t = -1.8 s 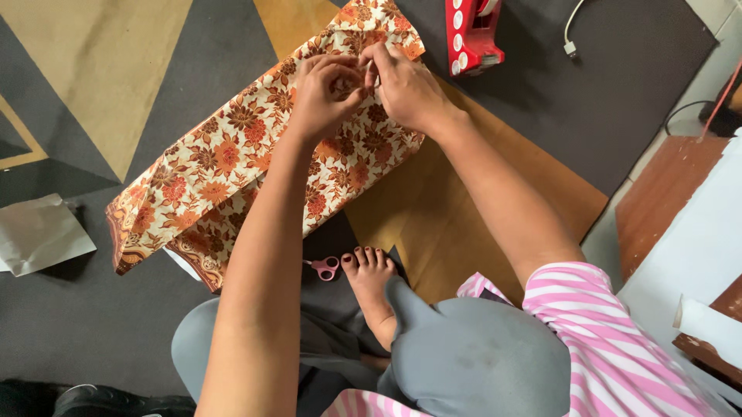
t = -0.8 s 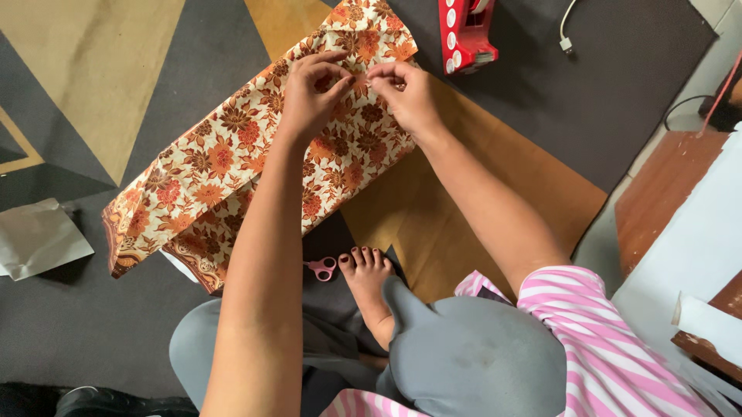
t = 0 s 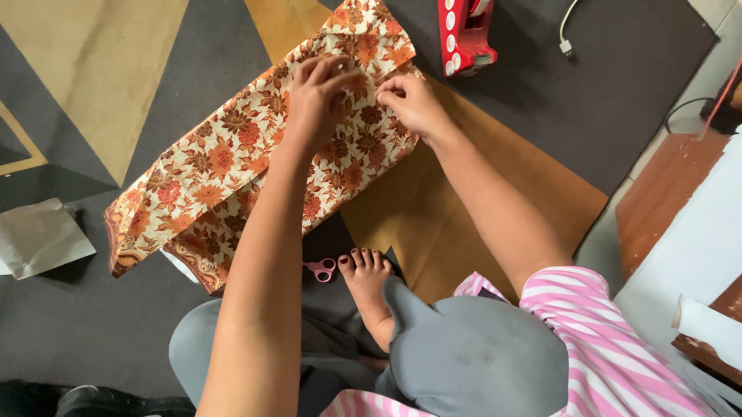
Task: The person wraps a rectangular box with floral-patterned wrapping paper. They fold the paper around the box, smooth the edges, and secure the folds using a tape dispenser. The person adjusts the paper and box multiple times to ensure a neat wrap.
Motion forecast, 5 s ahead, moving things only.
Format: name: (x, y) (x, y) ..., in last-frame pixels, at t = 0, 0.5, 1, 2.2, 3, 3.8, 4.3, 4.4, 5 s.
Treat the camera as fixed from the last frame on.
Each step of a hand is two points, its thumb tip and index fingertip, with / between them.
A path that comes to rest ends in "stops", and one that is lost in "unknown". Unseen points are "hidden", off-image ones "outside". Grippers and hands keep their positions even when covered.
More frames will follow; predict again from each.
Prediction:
piece of clear tape: (373, 88) (366, 71) (372, 87) (364, 88) (367, 93) hidden hidden hidden hidden
left hand: (347, 95)/(362, 74) (307, 96)/(347, 59) (330, 140)/(349, 79) (336, 149)/(356, 76) (337, 148)/(358, 77) (251, 219)/(227, 185) (251, 210)/(232, 181) (256, 207)/(240, 176) (259, 208)/(232, 183)
right hand: (380, 95)/(379, 96) (365, 88)/(371, 59) (383, 88)/(380, 89) (365, 91)/(374, 89) (370, 92)/(392, 80) (488, 40)/(492, 38) (491, 44)/(508, 35) (488, 49)/(508, 41) (488, 56)/(503, 53)

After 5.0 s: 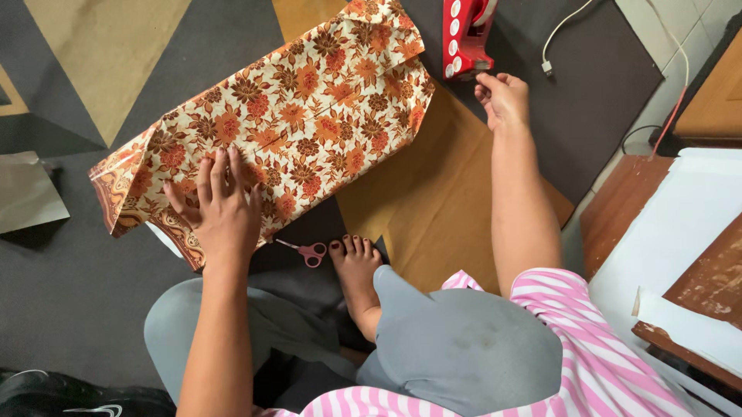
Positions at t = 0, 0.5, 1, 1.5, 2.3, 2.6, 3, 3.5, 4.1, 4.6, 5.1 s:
box wrapped in floral paper: (272, 133) (272, 137) (252, 152) (247, 154) (250, 151) (252, 149) (252, 150) (244, 154) (234, 160) stops
piece of clear tape: (479, 75) (393, 107) (257, 158) (222, 167) hidden hidden hidden hidden (212, 185) (216, 190) (218, 190)
left hand: (254, 186)/(230, 155) (238, 194)/(219, 164) (214, 208)/(200, 176) (222, 213)/(203, 185) (232, 216)/(206, 183) (230, 216)/(208, 179) (231, 213)/(210, 180) (223, 210)/(200, 179) (210, 195)/(206, 186) (219, 197)/(210, 187) (217, 198)/(214, 194)
right hand: (482, 75)/(495, 75) (466, 101)/(480, 97) (279, 159)/(265, 150) (233, 159)/(221, 153) (231, 156)/(212, 145) (225, 158)/(210, 145) (202, 157)/(200, 147) (218, 147)/(210, 139) (251, 168)/(243, 165) (264, 197)/(241, 177) (268, 193)/(243, 175)

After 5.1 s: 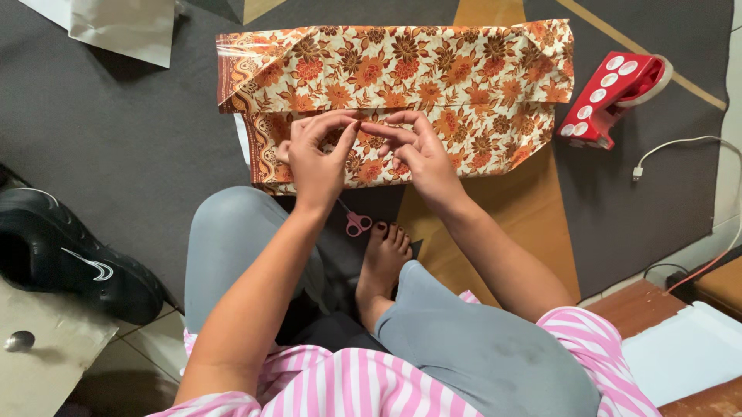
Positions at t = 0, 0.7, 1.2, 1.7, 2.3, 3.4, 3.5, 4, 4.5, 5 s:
box wrapped in floral paper: (394, 104) (394, 104) (394, 104) (399, 105) (401, 106) (400, 99) (394, 101) (414, 89) (708, 47) (528, 165)
piece of clear tape: (358, 123) (367, 143) (387, 126) (365, 113) (362, 114) hidden hidden hidden hidden hidden
left hand: (355, 129)/(352, 124) (355, 154)/(364, 143) (368, 146)/(364, 128) (339, 142)/(346, 101) (339, 143)/(345, 102) (382, 144)/(374, 97) (410, 126)/(400, 84) (467, 41)/(443, 32) outside (418, 110)/(421, 8)
right hand: (399, 152)/(389, 122) (380, 148)/(373, 139) (396, 132)/(391, 128) (384, 118)/(368, 118) (377, 120)/(362, 117) (516, 157)/(520, 153) (528, 159)/(511, 155) (495, 159)/(478, 152) (690, 161)/outside (657, 148)/(663, 143)

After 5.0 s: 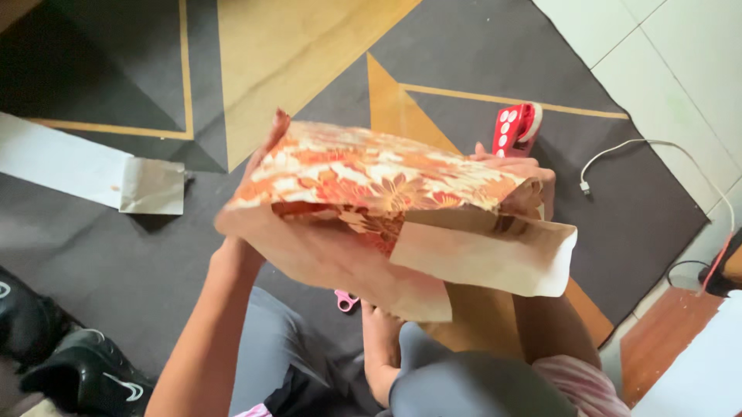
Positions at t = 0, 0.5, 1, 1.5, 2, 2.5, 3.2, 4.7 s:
box wrapped in floral paper: (394, 208) (389, 230) (367, 225) (354, 223) (352, 208) (357, 203) (364, 206) (342, 194)
left hand: (290, 195)/(280, 146) (312, 239)/(304, 215) (295, 235)/(280, 232) (269, 233)/(247, 208) (295, 233)/(299, 221) (294, 235)/(303, 219) (292, 241)/(318, 223) (315, 243)/(317, 200)
right hand: (482, 170)/(488, 166) (460, 190)/(463, 185) (416, 250)/(420, 217) (354, 305)/(331, 271) (361, 268)/(348, 234) (336, 159)/(335, 146) (346, 167)/(340, 153) (363, 268)/(343, 251)

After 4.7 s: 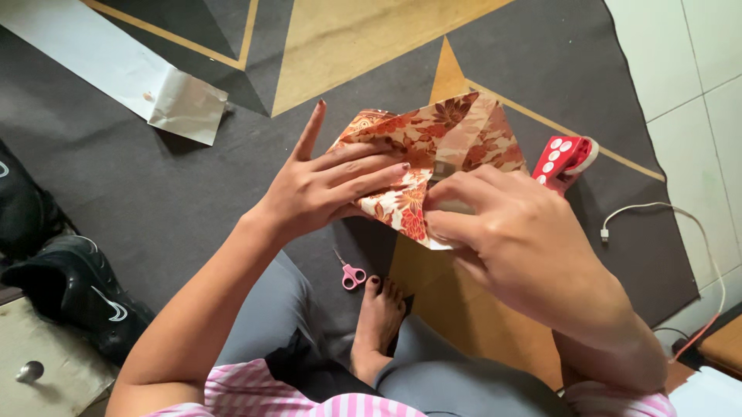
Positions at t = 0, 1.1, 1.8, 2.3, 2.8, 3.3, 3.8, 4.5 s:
box wrapped in floral paper: (427, 168) (435, 160) (436, 177) (433, 177) (433, 168) (434, 183) (437, 190) (433, 180)
left hand: (380, 210)/(403, 168) (381, 171)/(418, 162) (381, 185)/(414, 183) (382, 194)/(404, 175) (386, 195)/(403, 178) (385, 210)/(407, 205) (384, 208)/(412, 210) (385, 190)/(409, 187)
right hand: (447, 253)/(433, 230) (442, 241)/(439, 222) (492, 213)/(513, 194) (507, 212)/(519, 200) (496, 213)/(496, 208) (493, 230)/(506, 238) (488, 236)/(477, 232) (512, 216)/(499, 211)

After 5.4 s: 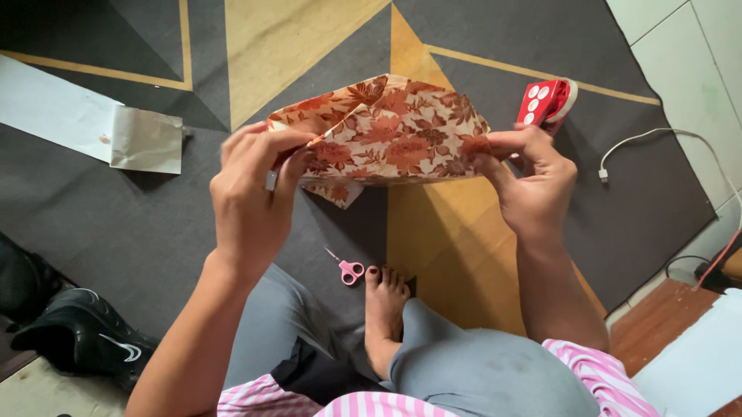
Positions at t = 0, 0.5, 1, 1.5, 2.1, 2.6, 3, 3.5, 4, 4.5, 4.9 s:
box wrapped in floral paper: (383, 137) (377, 137) (375, 127) (382, 130) (384, 132) (386, 126) (389, 113) (390, 126) (383, 111) (369, 104) (384, 102)
left hand: (307, 154)/(305, 142) (293, 164)/(284, 162) (299, 161)/(267, 139) (336, 170)/(324, 126) (330, 153)/(335, 139) (343, 141)/(329, 140) (344, 123)/(332, 121) (355, 130)/(338, 125) (348, 115)/(338, 111) (338, 99)/(322, 101) (346, 102)/(336, 95)
right hand: (472, 156)/(482, 141) (481, 164)/(486, 167) (470, 157)/(485, 143) (435, 174)/(449, 110) (446, 153)/(433, 132) (439, 126)/(434, 116) (461, 127)/(448, 111) (476, 126)/(462, 115) (536, 129)/(525, 113) (543, 150)/(546, 146) (550, 150)/(549, 150)

